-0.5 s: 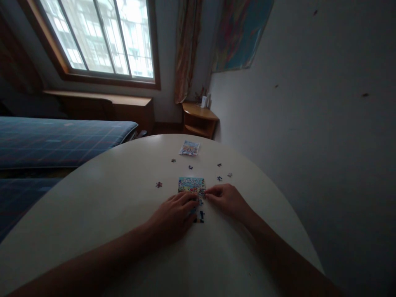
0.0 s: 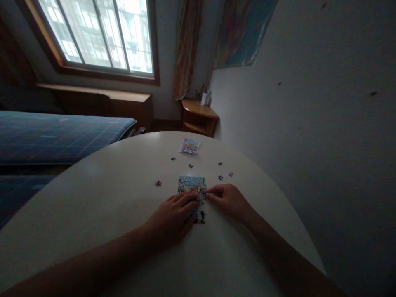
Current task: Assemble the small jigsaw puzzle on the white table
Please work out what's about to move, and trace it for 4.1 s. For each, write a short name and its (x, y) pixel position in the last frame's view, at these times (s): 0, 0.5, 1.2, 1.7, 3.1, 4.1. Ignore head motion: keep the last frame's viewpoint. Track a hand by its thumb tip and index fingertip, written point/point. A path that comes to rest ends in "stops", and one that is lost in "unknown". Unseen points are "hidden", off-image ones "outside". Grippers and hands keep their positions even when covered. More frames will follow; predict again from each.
left hand: (193, 215)/(202, 207) (193, 215)/(202, 206) (192, 216)/(201, 207) (190, 216)/(202, 205) (169, 218)/(183, 205) (169, 218)/(185, 205)
right hand: (207, 195)/(204, 195) (206, 195)/(203, 196) (211, 190)/(207, 190) (205, 200)/(200, 200) (207, 205)/(201, 200) (210, 200)/(203, 200)

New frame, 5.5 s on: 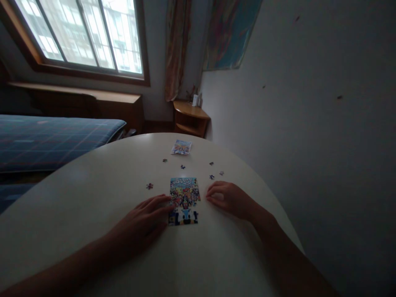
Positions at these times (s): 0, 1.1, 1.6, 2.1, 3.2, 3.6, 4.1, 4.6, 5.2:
dark blue jigsaw piece: (211, 163) (211, 163) (204, 187) (207, 211) (201, 219) (199, 218) (199, 219) (198, 219) hidden
left hand: (162, 220)/(176, 207) (161, 220)/(177, 207) (161, 220)/(177, 207) (162, 220)/(178, 207) (162, 220)/(177, 207) (163, 219)/(178, 207) (163, 220)/(178, 206) (162, 220)/(177, 208) (150, 190)/(153, 184)
right hand: (208, 199)/(206, 200) (212, 165)/(212, 164) (206, 190)/(203, 192) (213, 214)/(208, 213) (206, 222)/(205, 219) (205, 222)/(202, 219) (204, 224)/(200, 225) (204, 225)/(202, 227) (205, 226)/(199, 221)

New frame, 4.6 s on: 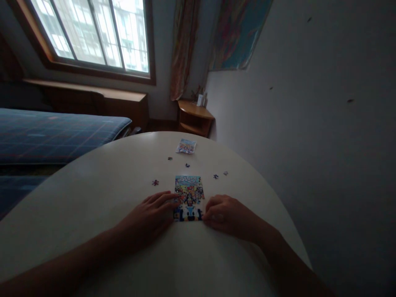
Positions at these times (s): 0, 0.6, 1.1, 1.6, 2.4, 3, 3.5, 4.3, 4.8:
reddish jigsaw piece: (155, 182) (156, 183) (153, 186) (172, 200) (204, 208) (204, 210) (204, 214) stops
left hand: (166, 216)/(181, 206) (156, 186)/(158, 181) (153, 187)/(154, 186) (170, 201)/(170, 199) (182, 242)/(200, 221) (182, 242)/(200, 222) (182, 240)/(199, 222) (182, 240)/(199, 221) (180, 231)/(191, 226)
right hand: (208, 223)/(205, 225) (208, 224)/(203, 218) (207, 224)/(204, 216) (199, 209)/(197, 205) (206, 210)/(202, 208) (205, 213)/(202, 210) (205, 222)/(202, 218) (206, 218)/(206, 221) (207, 218)/(205, 220)

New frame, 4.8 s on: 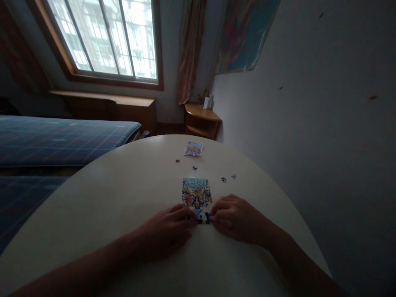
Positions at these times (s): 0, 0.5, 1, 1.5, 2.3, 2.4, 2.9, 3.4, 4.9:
pale jigsaw piece: (234, 177) (234, 177) (234, 177) (234, 177) (224, 205) (222, 205) (219, 208) (211, 208) (211, 208)
left hand: (188, 233)/(199, 229) (185, 233)/(195, 232) (185, 233)/(193, 236) (186, 233)/(193, 238) (189, 227)/(194, 234) (189, 227)/(194, 234) stops
right hand: (215, 222)/(213, 224) (216, 223)/(213, 226) (219, 219)/(214, 219) (234, 179)/(233, 172) (226, 210)/(224, 206) (226, 209)/(223, 208) (224, 210)/(223, 211) (215, 210)/(210, 209) (213, 211)/(208, 210)

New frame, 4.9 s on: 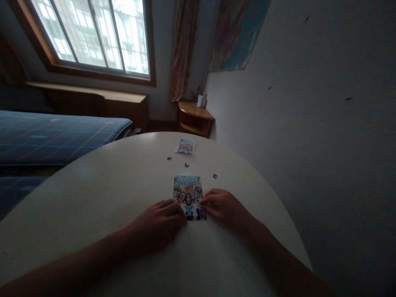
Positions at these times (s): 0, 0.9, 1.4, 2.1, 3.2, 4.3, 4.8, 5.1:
gray-brown jigsaw piece: (169, 158) (169, 158) (169, 158) (169, 158) (165, 170) (198, 199) (199, 201) (199, 202)
right hand: (204, 207)/(199, 206) (204, 218)/(199, 213) (202, 198)/(203, 202) (167, 159)/(169, 155) (165, 174)/(165, 170) (198, 201)/(196, 198) (202, 207)/(197, 205) (203, 211)/(199, 207)

